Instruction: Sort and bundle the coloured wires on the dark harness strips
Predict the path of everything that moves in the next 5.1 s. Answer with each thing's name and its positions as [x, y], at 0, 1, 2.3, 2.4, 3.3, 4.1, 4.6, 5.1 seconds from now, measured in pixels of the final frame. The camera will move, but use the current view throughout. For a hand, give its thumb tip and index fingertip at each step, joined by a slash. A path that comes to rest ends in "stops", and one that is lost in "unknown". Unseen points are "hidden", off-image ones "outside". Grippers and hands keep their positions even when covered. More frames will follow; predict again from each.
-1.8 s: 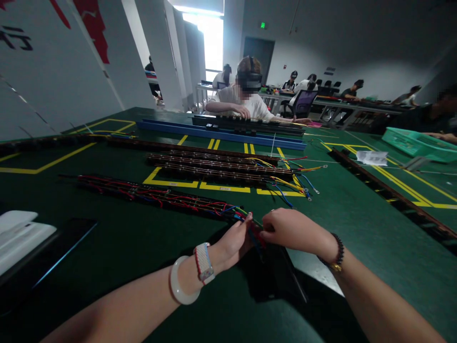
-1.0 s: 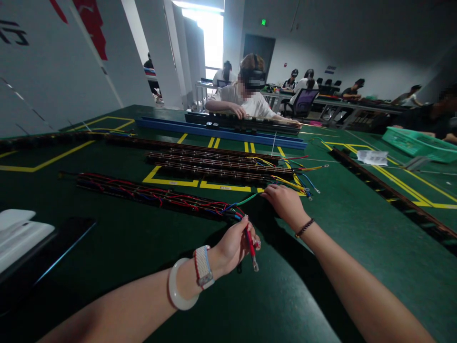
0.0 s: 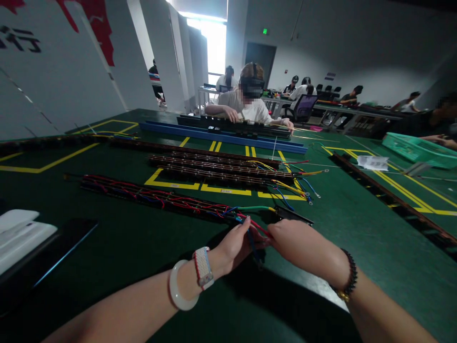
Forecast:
dark harness strip laced with red wires: [163, 198] [153, 197] [164, 197] [164, 197] [159, 199] [159, 193] [156, 189] [163, 196]
left hand: [251, 217]/[256, 231] [260, 234]/[258, 230] [253, 234]/[240, 243] [251, 234]/[237, 243] [256, 260]/[245, 289] [247, 249]/[243, 278] unknown
right hand: [270, 240]/[273, 243] [207, 195]/[213, 203] [254, 207]/[254, 216] [254, 207]/[253, 217] [252, 207]/[252, 214] [253, 207]/[253, 220] [237, 209]/[239, 195] [241, 219]/[246, 212]

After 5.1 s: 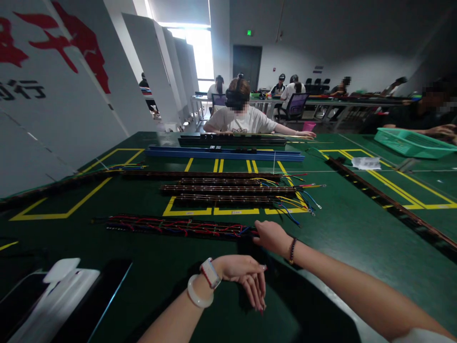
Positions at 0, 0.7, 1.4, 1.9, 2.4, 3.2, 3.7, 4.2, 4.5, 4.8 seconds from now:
dark harness strip laced with red wires: [184, 228] [226, 211] stops
dark harness strip with copper rails and green, red and blue leads: [382, 198] [382, 198] [383, 199] [386, 204] [376, 200] hidden hidden [243, 201] [189, 225] [182, 227]
left hand: [264, 267]/[264, 295] [264, 265]/[264, 287] [268, 264]/[265, 282] [268, 261]/[267, 280] [268, 261]/[267, 282] [267, 262]/[267, 283] [269, 263]/[267, 284] [271, 275]/[266, 297] [268, 303]/[260, 331] [267, 311]/[259, 338]
right hand: [255, 239]/[258, 231] [293, 217]/[298, 216] [416, 226]/[423, 225] [434, 242]/outside [407, 227]/[435, 241] unknown

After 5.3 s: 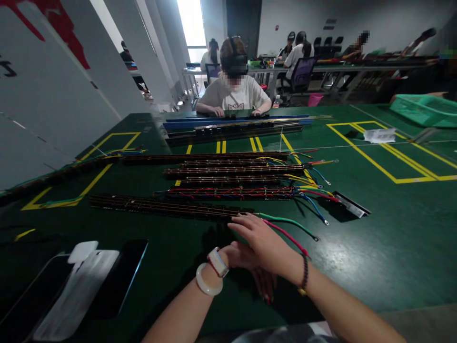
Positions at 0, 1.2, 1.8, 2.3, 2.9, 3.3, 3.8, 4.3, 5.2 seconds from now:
left hand: [270, 244]/[278, 254] [272, 232]/[277, 237] [274, 229]/[278, 231] [275, 219]/[279, 227] [275, 220]/[279, 226] [275, 220]/[281, 225] [275, 222]/[280, 224] [275, 221]/[279, 226] [271, 221]/[275, 231]
right hand: [236, 242]/[227, 224] [283, 247]/[277, 243] [274, 231]/[276, 233] [281, 232]/[275, 229] [284, 239]/[281, 234] [289, 252]/[285, 243] [290, 253]/[290, 248] [292, 255]/[289, 251] [297, 211]/[304, 216]

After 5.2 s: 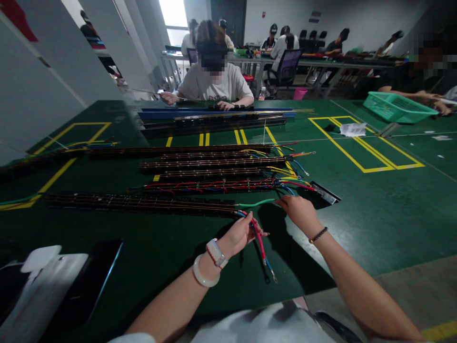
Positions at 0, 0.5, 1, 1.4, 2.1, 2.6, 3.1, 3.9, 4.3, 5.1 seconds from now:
left hand: [252, 213]/[256, 222] [252, 213]/[256, 223] [253, 213]/[257, 220] [255, 218]/[254, 219] [252, 203]/[260, 200] [254, 216]/[258, 223] [254, 220]/[252, 230] [248, 224]/[250, 233] [240, 215]/[248, 223] [250, 217]/[252, 221]
right hand: [277, 202]/[284, 207] [274, 199]/[280, 201] [270, 237]/[258, 227] [263, 228]/[255, 220] [220, 211]/[226, 212] [257, 205]/[256, 198] [255, 207]/[252, 204] [258, 204]/[254, 202] [250, 221]/[246, 226] [259, 215]/[258, 211]

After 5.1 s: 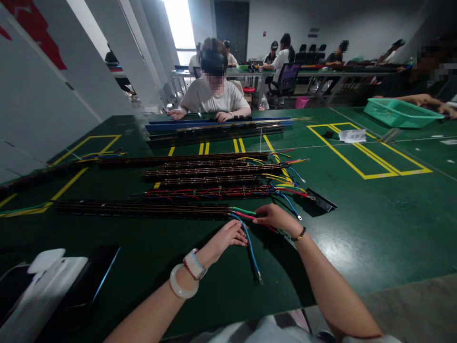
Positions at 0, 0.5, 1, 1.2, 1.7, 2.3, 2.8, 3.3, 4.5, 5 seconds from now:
dark harness strip with copper rails and green, red and blue leads: [149, 209] [148, 208] [135, 209] [136, 209] [135, 210] [136, 209] [137, 210] [140, 208] [142, 208] [143, 209]
left hand: [243, 224]/[245, 228] [247, 217]/[251, 222] [246, 218]/[250, 220] [245, 217]/[250, 220] [246, 219]/[248, 222] [245, 217]/[249, 223] [245, 216]/[247, 222] [248, 220]/[248, 224] stops
right hand: [253, 222]/[253, 218] [252, 224]/[254, 227] [250, 229]/[249, 225] [253, 230]/[249, 225] [253, 238]/[244, 223] [259, 245]/[260, 242] [261, 242]/[260, 244] [261, 234]/[262, 241] [265, 229]/[254, 224] [257, 242]/[245, 238]

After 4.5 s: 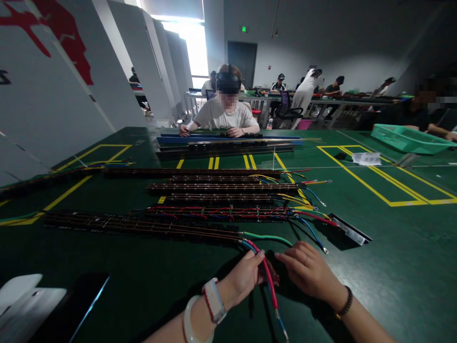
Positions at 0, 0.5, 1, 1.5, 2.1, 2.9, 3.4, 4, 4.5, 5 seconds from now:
dark harness strip with copper rails and green, red and blue leads: [146, 228] [148, 229] [147, 228] [147, 229] [150, 231] [157, 232] [157, 235] [160, 238] [157, 235] [156, 233]
left hand: [266, 251]/[266, 258] [266, 249]/[264, 257] [264, 252]/[265, 260] [271, 275]/[273, 268] [263, 250]/[267, 262] unknown
right hand: [289, 264]/[275, 255] [281, 281]/[266, 275] [283, 271]/[272, 265] [223, 248]/[228, 246] [276, 238]/[270, 233] [274, 241]/[271, 240] [275, 239]/[272, 239] [274, 276]/[262, 268] [276, 258]/[267, 227] [278, 250]/[272, 240]

